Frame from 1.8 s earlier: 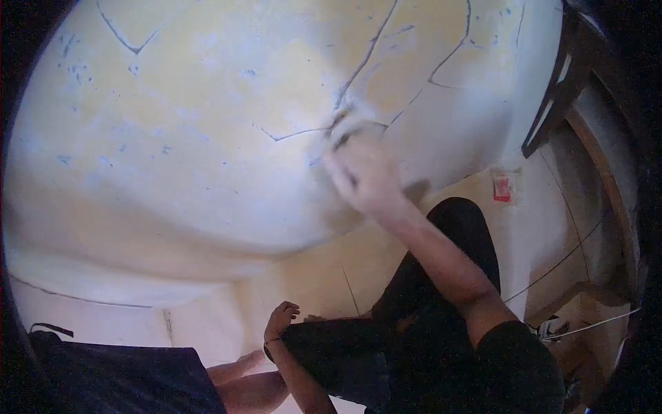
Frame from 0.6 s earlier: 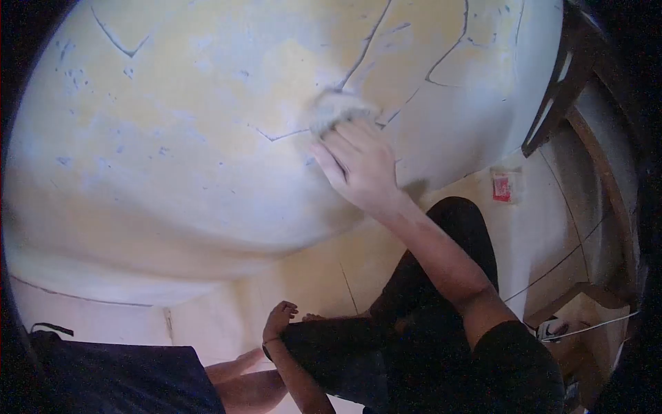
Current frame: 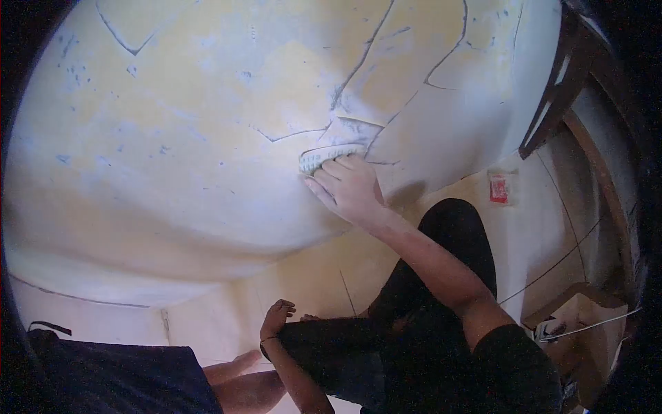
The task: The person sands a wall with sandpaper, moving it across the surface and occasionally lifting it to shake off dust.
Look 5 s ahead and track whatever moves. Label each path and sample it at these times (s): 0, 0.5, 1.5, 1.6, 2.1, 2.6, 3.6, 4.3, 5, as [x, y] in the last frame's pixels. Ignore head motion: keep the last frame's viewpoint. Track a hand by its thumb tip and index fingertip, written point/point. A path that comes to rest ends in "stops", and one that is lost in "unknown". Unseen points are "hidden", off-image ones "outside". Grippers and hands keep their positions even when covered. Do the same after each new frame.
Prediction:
folded maroon sandpaper with printed backing: [329, 156] [343, 135] [334, 159] [333, 156] [332, 133] [350, 162] [365, 118] [343, 150] [343, 150]
right hand: [309, 181]/[324, 183] [313, 170]/[329, 173] [313, 180]/[324, 182] [312, 176]/[323, 179] [303, 154]/[316, 158] [332, 152]/[325, 152] [320, 170]/[346, 126] [312, 193]/[329, 153] [315, 196]/[324, 158]

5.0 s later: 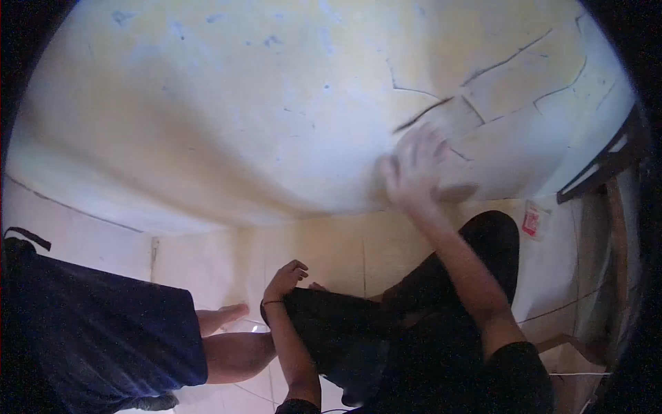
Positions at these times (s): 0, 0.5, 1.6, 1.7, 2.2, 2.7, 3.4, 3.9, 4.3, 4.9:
folded maroon sandpaper with printed backing: [432, 128] [439, 112] [439, 123] [422, 144] [445, 108] [415, 140] [439, 109] [453, 114] [462, 108] outside
right hand: [388, 163]/[412, 128] [392, 142]/[425, 103] [386, 153]/[418, 118] [380, 170]/[405, 135] [388, 153]/[415, 115] [374, 171]/[400, 132] [382, 142]/[421, 104] [399, 148]/[442, 112] [421, 123]/[482, 100] unknown

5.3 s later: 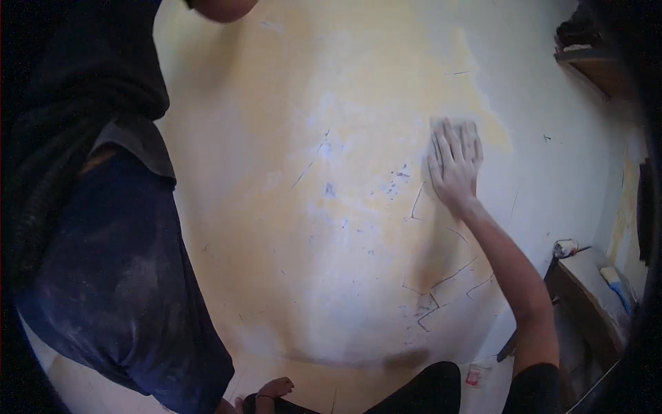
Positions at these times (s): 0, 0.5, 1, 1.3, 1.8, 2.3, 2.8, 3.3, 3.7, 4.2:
folded maroon sandpaper with printed backing: [454, 140] [450, 76] [457, 94] [448, 146] [439, 227] [432, 245] [432, 250] [426, 256] [433, 225] [417, 262]
right hand: [435, 156]/[442, 128] [432, 86]/[433, 59] [433, 102]/[441, 74] [435, 159]/[437, 131] [433, 246]/[427, 224] [422, 267]/[420, 243] [417, 269]/[416, 248] [409, 278]/[410, 256] [413, 252]/[417, 228] [404, 281]/[404, 259]

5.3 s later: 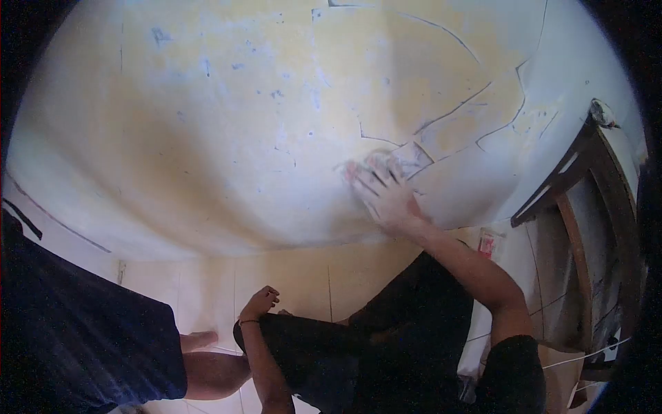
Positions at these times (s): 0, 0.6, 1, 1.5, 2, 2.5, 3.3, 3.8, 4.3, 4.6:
folded maroon sandpaper with printed backing: [368, 170] [370, 153] [353, 64] outside [346, 177] outside [361, 235] [365, 242] stops
left hand: [273, 293]/[277, 294] [273, 294]/[276, 295] [272, 294]/[275, 295] [273, 293]/[276, 293] [274, 292]/[277, 293] [274, 292]/[276, 293] [272, 292]/[275, 292] [270, 289]/[273, 288] [269, 329]/[263, 319] [288, 368]/[270, 353]
right hand: [363, 192]/[346, 169] [359, 176]/[342, 149] [338, 112]/[321, 73] [309, 8]/outside [363, 212]/[342, 192] [388, 20]/outside [382, 223]/[368, 221] [381, 229]/[367, 225] stops

